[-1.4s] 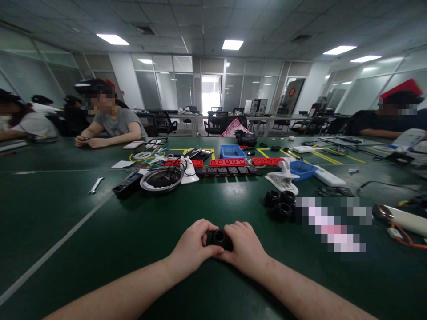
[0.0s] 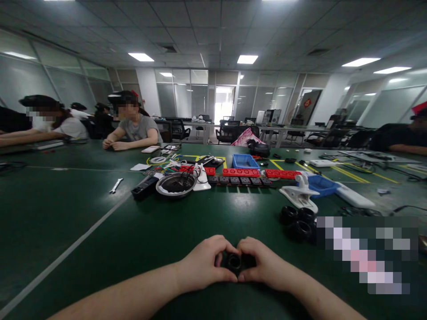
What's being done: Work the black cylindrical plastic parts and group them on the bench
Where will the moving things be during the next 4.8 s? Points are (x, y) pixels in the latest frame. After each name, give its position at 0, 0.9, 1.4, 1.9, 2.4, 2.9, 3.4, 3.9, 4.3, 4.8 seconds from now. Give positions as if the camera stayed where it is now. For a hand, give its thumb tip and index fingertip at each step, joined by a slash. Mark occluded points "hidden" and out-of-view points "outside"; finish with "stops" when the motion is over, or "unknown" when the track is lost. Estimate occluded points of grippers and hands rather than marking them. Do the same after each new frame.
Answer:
left hand: (236, 284)/(238, 257) (237, 285)/(230, 258) (234, 279)/(240, 255) (234, 278)/(235, 248) (237, 287)/(238, 260) (233, 275)/(237, 253) (233, 273)/(229, 254) (237, 278)/(236, 255) (234, 274)/(232, 254) (234, 273)/(229, 254)
right hand: (237, 283)/(240, 267) (228, 283)/(239, 268) (236, 279)/(239, 270) (226, 281)/(236, 260) (240, 286)/(239, 269) (238, 283)/(230, 260) (229, 274)/(238, 263) (236, 278)/(237, 265) (232, 285)/(233, 258) (233, 271)/(237, 263)

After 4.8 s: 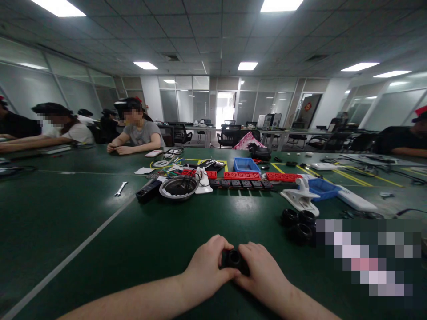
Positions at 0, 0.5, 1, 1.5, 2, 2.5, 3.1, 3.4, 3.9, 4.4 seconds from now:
left hand: (235, 274)/(231, 255) (238, 278)/(237, 257) (236, 281)/(237, 257) (236, 282)/(231, 259) (240, 285)/(236, 260) (235, 276)/(235, 256) (235, 276)/(238, 252) (241, 280)/(241, 260) (238, 279)/(242, 257) (238, 276)/(238, 256)
right hand: (234, 272)/(239, 264) (240, 279)/(241, 266) (236, 287)/(233, 264) (230, 282)/(238, 265) (238, 285)/(239, 272) (233, 280)/(232, 259) (232, 282)/(232, 258) (243, 280)/(241, 268) (240, 287)/(235, 267) (232, 287)/(236, 260)

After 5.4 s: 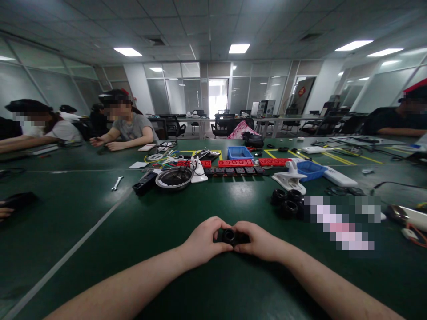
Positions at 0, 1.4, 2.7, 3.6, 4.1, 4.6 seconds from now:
right hand: (235, 251)/(234, 244) (233, 258)/(232, 244) (227, 254)/(236, 243) (227, 254)/(235, 240) (233, 256)/(235, 244) (234, 256)/(230, 240)

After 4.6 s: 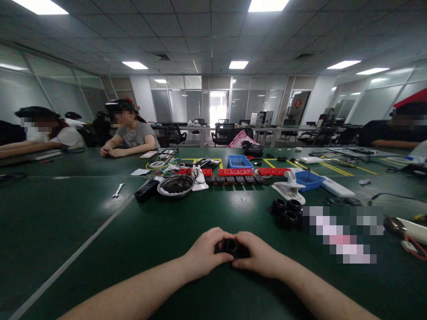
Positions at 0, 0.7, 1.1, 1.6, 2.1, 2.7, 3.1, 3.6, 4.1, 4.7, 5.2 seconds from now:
left hand: (231, 259)/(237, 241) (231, 259)/(235, 241) (236, 266)/(234, 247) (232, 260)/(236, 243) (231, 260)/(230, 243) (235, 265)/(232, 247) (232, 259)/(233, 242) (230, 257)/(229, 242) (232, 257)/(233, 240) (232, 259)/(235, 241) (230, 255)/(229, 240)
right hand: (234, 267)/(231, 250) (231, 265)/(232, 249) (234, 267)/(239, 256) (237, 266)/(236, 257) (228, 262)/(235, 250) (233, 268)/(236, 253) (231, 271)/(228, 246) (228, 262)/(236, 251) (237, 258)/(236, 253) (236, 268)/(232, 253) (227, 259)/(234, 248)

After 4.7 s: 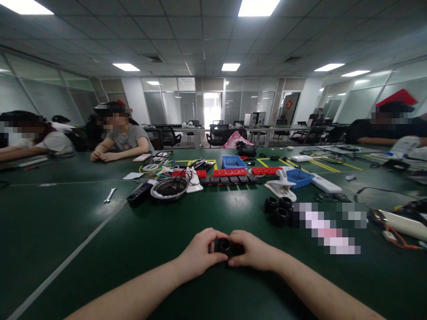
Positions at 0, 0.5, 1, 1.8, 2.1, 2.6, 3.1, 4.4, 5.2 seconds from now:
right hand: (230, 267)/(226, 252) (221, 259)/(228, 248) (230, 268)/(231, 253) (228, 268)/(233, 254) (220, 266)/(228, 248) (223, 260)/(230, 250) (225, 260)/(219, 243) (229, 264)/(221, 243) (225, 261)/(222, 244)

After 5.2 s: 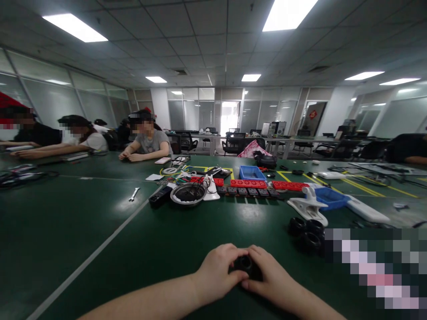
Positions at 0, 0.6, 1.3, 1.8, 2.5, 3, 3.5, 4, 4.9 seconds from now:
left hand: (244, 278)/(250, 255) (245, 279)/(243, 260) (244, 277)/(244, 263) (244, 279)/(248, 264) (244, 281)/(245, 264) (244, 279)/(249, 263) (243, 280)/(249, 263) (245, 280)/(242, 262) (243, 280)/(247, 263)
right hand: (244, 286)/(241, 265) (239, 281)/(243, 268) (237, 286)/(247, 269) (248, 290)/(249, 272) (242, 290)/(248, 271) (251, 284)/(250, 274) (247, 292)/(241, 269) (240, 298)/(241, 263) (252, 286)/(248, 275)

